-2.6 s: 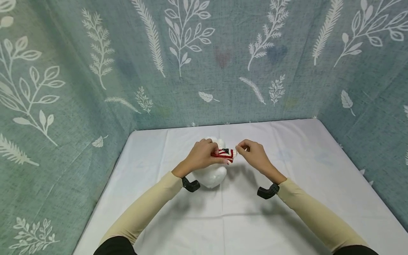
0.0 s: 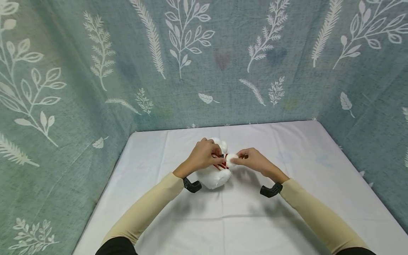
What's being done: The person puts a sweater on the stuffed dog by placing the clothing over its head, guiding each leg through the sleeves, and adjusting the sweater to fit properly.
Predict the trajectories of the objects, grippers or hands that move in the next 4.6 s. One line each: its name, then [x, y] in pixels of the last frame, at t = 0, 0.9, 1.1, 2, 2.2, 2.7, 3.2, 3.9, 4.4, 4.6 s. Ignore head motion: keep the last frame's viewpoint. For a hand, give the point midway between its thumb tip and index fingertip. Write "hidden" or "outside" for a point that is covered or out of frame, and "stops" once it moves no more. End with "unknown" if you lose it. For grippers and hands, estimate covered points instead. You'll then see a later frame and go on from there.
white stuffed dog: [215, 171] [217, 172] [219, 172] [224, 168] stops
red and white striped sweater: [222, 161] [223, 163] [226, 163] [226, 156] [225, 156] [226, 155] [228, 156] [224, 159] [225, 160] [226, 162]
left hand: [218, 160] [216, 159] [220, 155] [211, 159] [213, 158] [216, 155] [220, 159] [213, 152] [214, 157] [214, 158]
right hand: [228, 162] [236, 165] [238, 168] [236, 163] [230, 164] [222, 159] [226, 154] [223, 160] stops

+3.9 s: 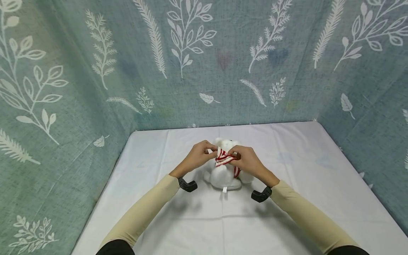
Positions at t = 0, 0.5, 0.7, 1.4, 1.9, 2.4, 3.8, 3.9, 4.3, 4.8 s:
left hand: [214, 152] [214, 157] [215, 158] [213, 161] [212, 155] [211, 156] [211, 156] [211, 158] [207, 154] [204, 155]
right hand: [223, 160] [221, 162] [222, 160] [222, 160] [231, 161] [231, 161] [221, 161] [220, 160] [224, 161] [224, 154]

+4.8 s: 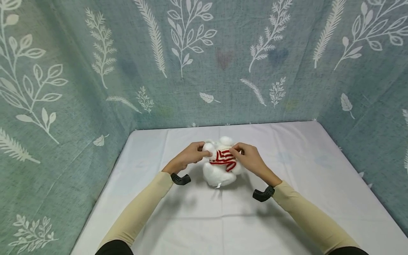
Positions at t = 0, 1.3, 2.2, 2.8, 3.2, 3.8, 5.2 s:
white stuffed dog: [221, 164] [216, 162] [222, 142] [222, 143] [224, 150] [223, 152] [225, 156]
red and white striped sweater: [224, 159] [215, 157] [221, 155] [226, 157] [230, 165] stops
left hand: [204, 155] [201, 154] [210, 146] [211, 151] [213, 156] [213, 159] [225, 144]
right hand: [224, 153] [224, 158] [223, 146] [226, 148] [228, 154] [227, 154] [233, 156]

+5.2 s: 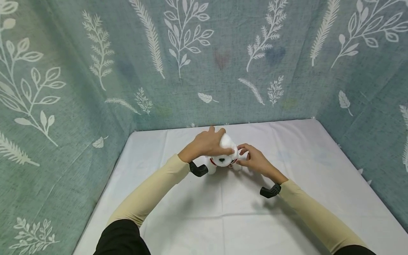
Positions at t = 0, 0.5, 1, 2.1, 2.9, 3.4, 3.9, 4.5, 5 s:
white stuffed dog: [224, 156] [219, 160] [217, 160] [215, 157] [214, 159] stops
red and white striped sweater: [229, 164] [225, 163] [224, 163] [219, 160] stops
left hand: [224, 143] [214, 151] [215, 147] [213, 146] [209, 149] [206, 151] stops
right hand: [232, 156] [233, 153] [232, 153] [225, 154] [224, 156] [231, 159] [223, 154] [225, 161] [232, 173]

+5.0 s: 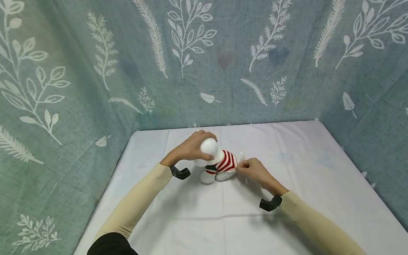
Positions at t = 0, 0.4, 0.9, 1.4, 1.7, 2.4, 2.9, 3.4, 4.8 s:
white stuffed dog: [215, 157] [215, 158] [214, 157] [214, 157] [214, 157] [214, 157] [213, 157] [213, 155] [224, 152]
red and white striped sweater: [223, 162] [222, 162] [223, 162] [222, 162] [222, 163] [222, 162] [222, 160] [223, 157] [232, 166]
left hand: [209, 151] [209, 150] [209, 150] [209, 150] [209, 150] [209, 147] [195, 135] [203, 148] [215, 152]
right hand: [235, 172] [226, 171] [230, 176] [226, 174] [230, 178] [226, 175] [215, 176] [210, 170] [230, 152]

